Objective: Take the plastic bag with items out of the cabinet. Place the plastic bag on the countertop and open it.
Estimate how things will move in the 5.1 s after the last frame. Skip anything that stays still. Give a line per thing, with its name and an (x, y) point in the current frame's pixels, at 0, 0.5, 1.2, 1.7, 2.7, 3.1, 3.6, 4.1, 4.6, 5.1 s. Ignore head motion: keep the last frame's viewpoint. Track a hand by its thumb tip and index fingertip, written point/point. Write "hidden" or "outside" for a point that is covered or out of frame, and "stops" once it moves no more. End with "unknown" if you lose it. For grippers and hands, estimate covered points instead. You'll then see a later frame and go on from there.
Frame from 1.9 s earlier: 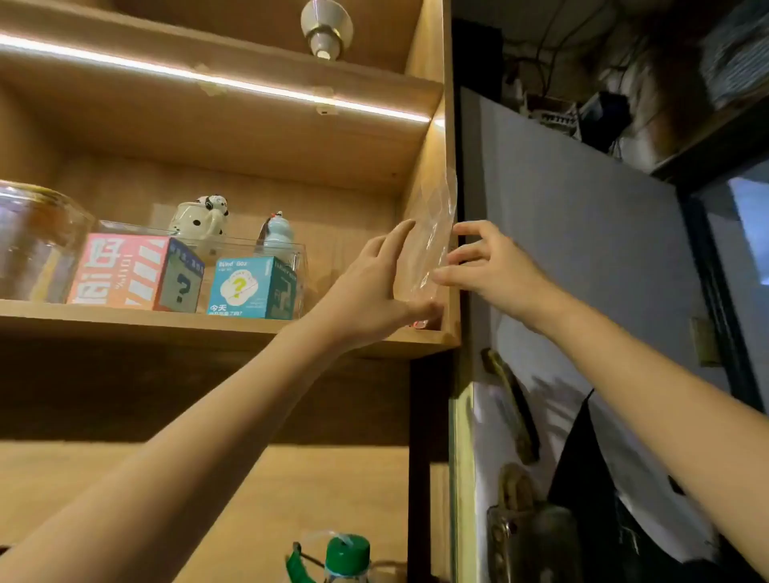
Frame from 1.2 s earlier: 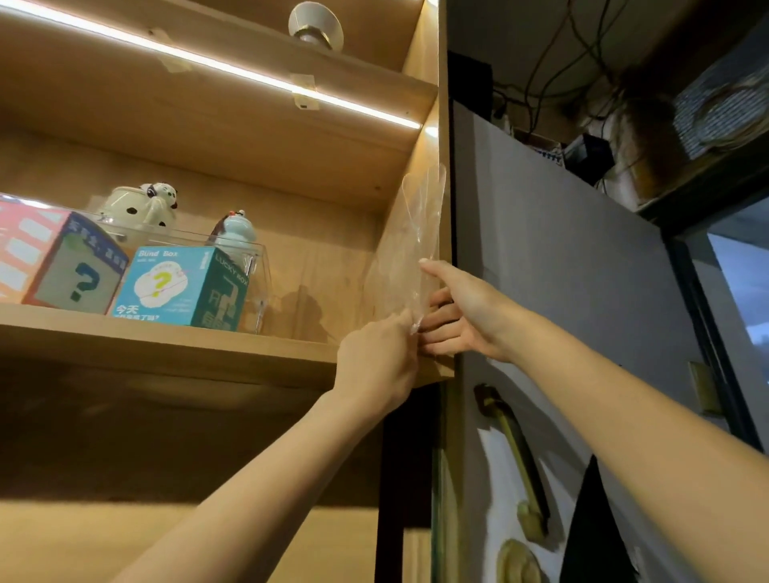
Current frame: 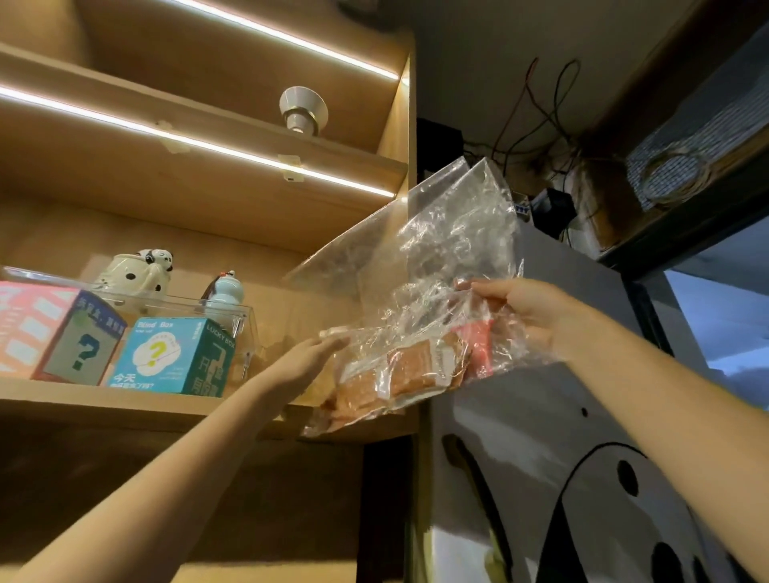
clear plastic cookie bag: (408, 295) (398, 276) (351, 555) hidden hidden hidden hidden hidden hidden hidden
clear plastic sachet bag: (439, 282) (445, 258) outside hidden hidden hidden hidden hidden hidden hidden
brown and white cookie packets: (394, 376) (403, 352) outside hidden hidden hidden hidden hidden hidden hidden
red sachets: (475, 345) (499, 299) outside hidden hidden hidden hidden hidden hidden hidden
left hand: (350, 336)/(351, 339) (371, 320)/(391, 342) (246, 536)/(259, 551) unknown
right hand: (466, 293)/(456, 296) (463, 241)/(446, 241) (495, 539)/(450, 523) unknown

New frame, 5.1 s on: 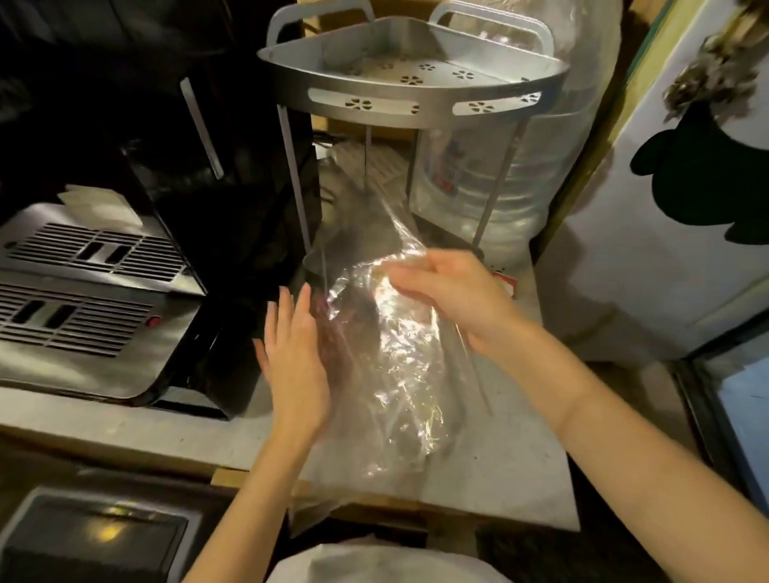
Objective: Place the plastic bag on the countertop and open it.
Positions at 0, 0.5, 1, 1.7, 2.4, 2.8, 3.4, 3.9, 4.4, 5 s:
clear plastic cookie bag: (384, 349) (395, 403) (409, 403) (443, 402) (439, 404) (429, 404) (440, 400) (462, 388) (474, 388) (441, 409)
clear plastic sachet bag: (373, 373) (382, 413) (390, 412) stops
brown and white cookie packets: (364, 381) (319, 357) (328, 355) (362, 363) (362, 363) (362, 363) (362, 363) (362, 363) (362, 363) (374, 353)
red sachets: (379, 408) (307, 420) (310, 380) (330, 367) stops
left hand: (308, 316)/(310, 277) (397, 375)/(377, 333) (414, 371)/(402, 335) (461, 342)/(444, 306) (454, 344)/(438, 310) (457, 344)/(447, 312) (492, 404)/(492, 372) (485, 416)/(485, 379) (486, 418)/(487, 381) (393, 373)/(369, 350)
right hand: (385, 283)/(388, 289) (453, 381)/(455, 386) (465, 383)/(475, 361) (466, 331)/(463, 289) (476, 318)/(473, 317) (515, 321)/(512, 317) (510, 352)/(510, 352) (566, 393)/(558, 396) (598, 381)/(606, 364) (408, 328)/(401, 309)

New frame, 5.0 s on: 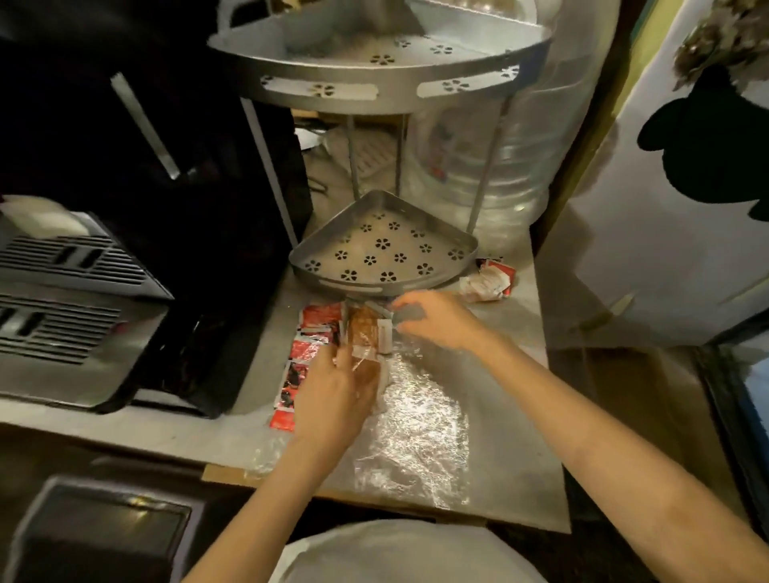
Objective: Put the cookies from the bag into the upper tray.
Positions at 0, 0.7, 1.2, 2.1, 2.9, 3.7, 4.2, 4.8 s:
clear plastic cookie bag: (427, 409) (418, 401) (399, 400) (408, 364) outside outside outside outside
brown and white cookie packets: (367, 349) (376, 351) (399, 338) (433, 275) outside outside outside outside
left hand: (377, 372)/(354, 348) (371, 380)/(347, 351) (375, 370)/(379, 334) (417, 286)/(416, 282) unknown
right hand: (393, 325)/(388, 305) (378, 345)/(383, 307) (403, 339)/(404, 326) (444, 280)/(443, 266) unknown

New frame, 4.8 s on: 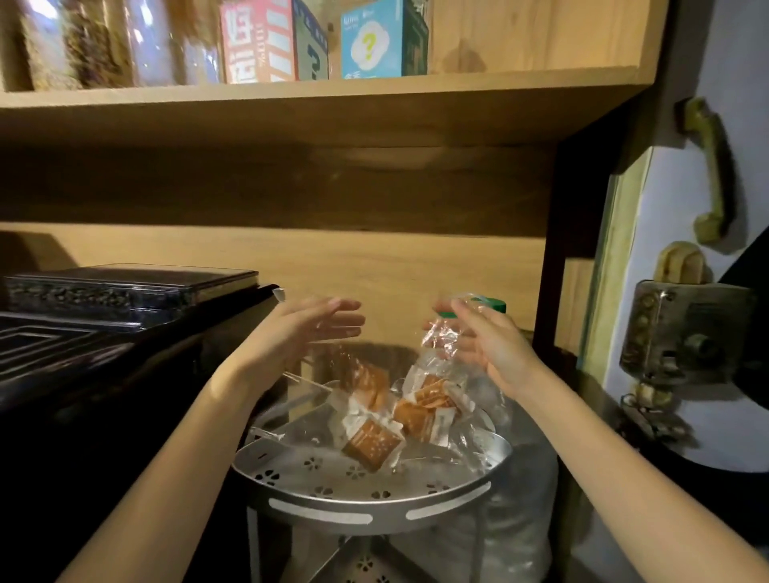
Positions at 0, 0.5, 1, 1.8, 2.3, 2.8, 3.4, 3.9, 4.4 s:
clear plastic cookie bag: (379, 397) (381, 389) (387, 372) (406, 336) (398, 263) (443, 221) (490, 500) outside outside
brown and white cookie packets: (394, 415) (396, 434) (402, 409) (406, 441) (398, 448) stops
left hand: (344, 298)/(362, 306) (332, 361)/(338, 357) (335, 326)/(341, 322) (333, 370)/(329, 368) (323, 281)/(318, 279) (336, 220)/(347, 218) (379, 384)/(390, 386) outside outside
right hand: (453, 298)/(433, 304) (461, 295)/(443, 301) (457, 350)/(448, 343) (454, 387)/(446, 368) (459, 295)/(456, 293) (546, 228)/(527, 227) (611, 373)/(588, 359) outside/(588, 573) outside

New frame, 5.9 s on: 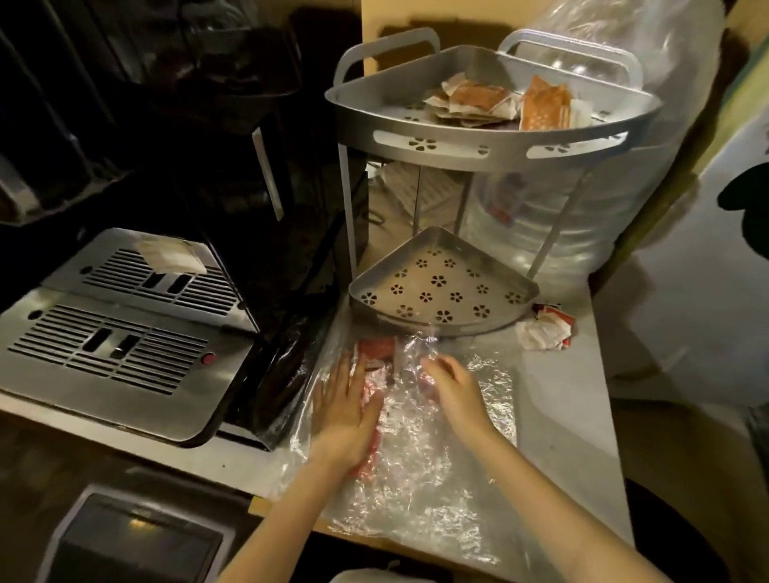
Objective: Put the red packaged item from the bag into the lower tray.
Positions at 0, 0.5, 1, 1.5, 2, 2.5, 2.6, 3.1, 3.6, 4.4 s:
clear plastic cookie bag: (390, 439) (404, 437) (381, 434) (368, 432) (362, 439) stops
clear plastic sachet bag: (433, 445) (439, 446) (453, 439) (527, 415) (488, 398) (462, 438) (463, 438) (466, 448) (461, 450) (483, 450)
red sachets: (375, 397) (375, 397) (387, 423) (499, 462) (412, 412) (405, 409) (406, 408) (402, 391) (401, 389) (406, 404)
left hand: (381, 385)/(361, 352) (384, 387)/(370, 351) (374, 373)/(365, 351) (391, 391)/(370, 354) (401, 353)/(426, 377) (404, 379)/(402, 376) (399, 384)/(388, 361) (477, 377)/(463, 339) (479, 385)/(467, 344) (562, 462)/(562, 409)
right hand: (420, 360)/(418, 357) (490, 399)/(522, 384) (489, 389)/(493, 388) (507, 330)/(504, 321) (527, 322)/(518, 311) (519, 422)/(520, 410) (517, 425)/(533, 394) (494, 364)/(494, 322) (507, 357)/(498, 354) (631, 363)/(608, 359)

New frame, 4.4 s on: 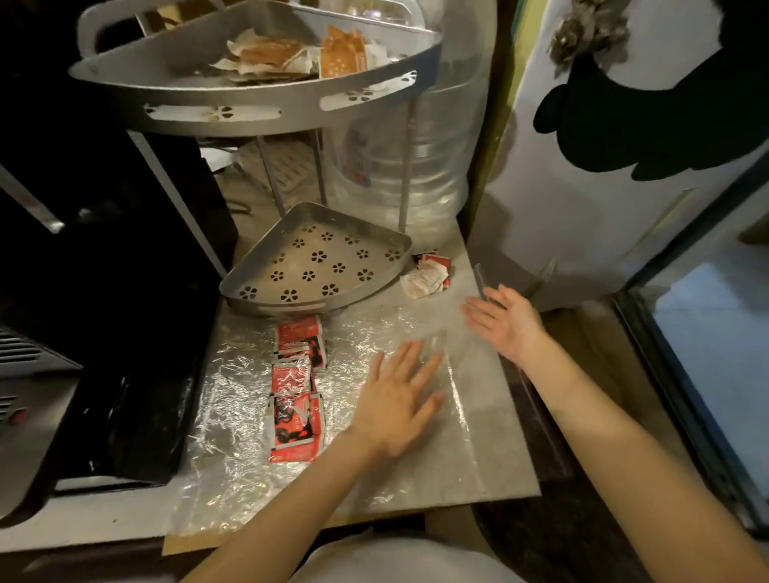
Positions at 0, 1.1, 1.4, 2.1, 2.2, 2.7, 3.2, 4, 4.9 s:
clear plastic sachet bag: (396, 403) (392, 409) (382, 405) (387, 403) (389, 404) (390, 404) (368, 399) (381, 415) (376, 381)
red sachets: (296, 388) (295, 389) (291, 390) (300, 384) (303, 378) (320, 371) (323, 349) (334, 367) (360, 319)
left hand: (446, 391)/(442, 344) (299, 406)/(258, 378) (304, 418)/(268, 423) (312, 411)/(284, 405) (317, 404)/(289, 401) (320, 399)/(300, 377) (308, 362)/(296, 334) (287, 402)/(279, 369) (342, 334)/(330, 323)
right hand: (495, 286)/(479, 288) (320, 350)/(313, 320) (301, 363)/(300, 336) (305, 364)/(300, 315) (311, 366)/(302, 313) (337, 355)/(334, 331) (328, 318)/(331, 307) (373, 360)/(371, 341) (378, 323)/(373, 314)

